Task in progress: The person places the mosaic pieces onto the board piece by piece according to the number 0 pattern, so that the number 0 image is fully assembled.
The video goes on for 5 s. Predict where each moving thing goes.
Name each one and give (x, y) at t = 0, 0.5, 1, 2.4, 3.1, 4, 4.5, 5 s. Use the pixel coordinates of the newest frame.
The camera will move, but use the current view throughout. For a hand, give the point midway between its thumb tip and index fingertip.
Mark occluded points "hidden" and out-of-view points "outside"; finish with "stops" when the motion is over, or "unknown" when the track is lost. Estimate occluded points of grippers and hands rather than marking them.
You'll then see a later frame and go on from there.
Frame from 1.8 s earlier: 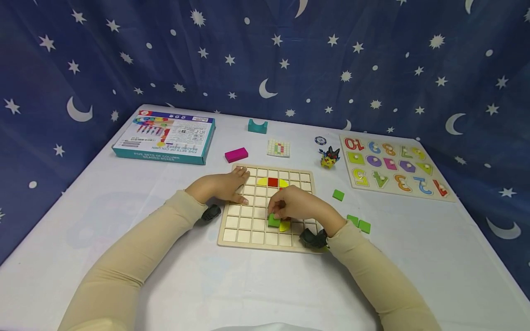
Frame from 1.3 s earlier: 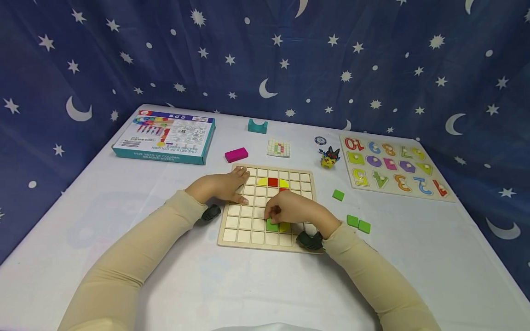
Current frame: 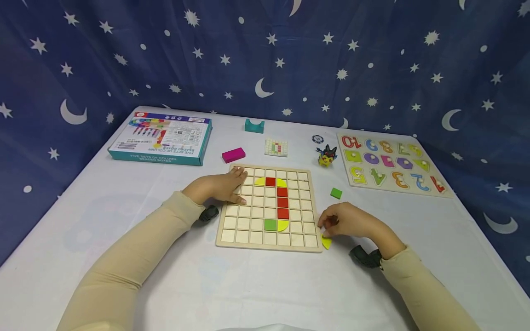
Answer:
yellow quarter-circle tile: (326, 242) (326, 241) (327, 242) (328, 243) (333, 233) (287, 216) (264, 219) (258, 223)
right hand: (321, 232) (324, 239) (326, 241) (326, 248) (331, 237) (285, 213) (261, 215) (254, 220)

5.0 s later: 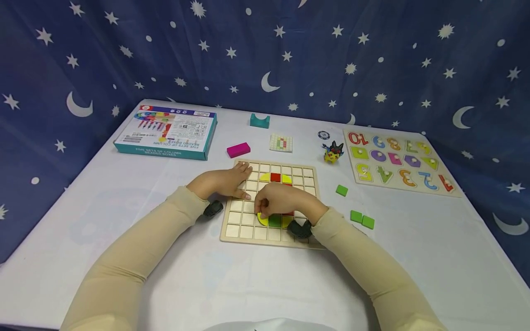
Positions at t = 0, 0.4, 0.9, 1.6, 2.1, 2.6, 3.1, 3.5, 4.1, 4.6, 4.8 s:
green square tile: (356, 216) (356, 216) (356, 216) (356, 216) (356, 216) (350, 213) (335, 203) (307, 189) (263, 185) stops
right hand: (258, 216) (259, 217) (274, 209) (329, 208) (349, 215) (345, 214) (334, 201) (306, 188) (262, 184) stops

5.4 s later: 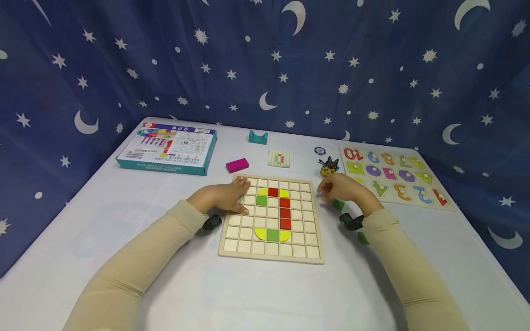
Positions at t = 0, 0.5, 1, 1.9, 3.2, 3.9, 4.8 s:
green square tile: (338, 204) (337, 205) (333, 206) (286, 202) (261, 211) stops
right hand: (319, 196) (334, 206) (332, 205) (285, 201) (270, 205) (333, 223) (355, 235)

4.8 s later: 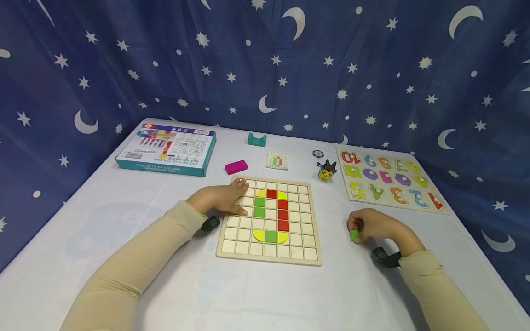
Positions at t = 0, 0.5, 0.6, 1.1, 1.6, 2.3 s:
green square tile: (354, 235) (329, 219) (322, 216) (282, 214) (258, 221) (258, 223)
right hand: (352, 237) (329, 217) (322, 214) (282, 211) (256, 219) (256, 222)

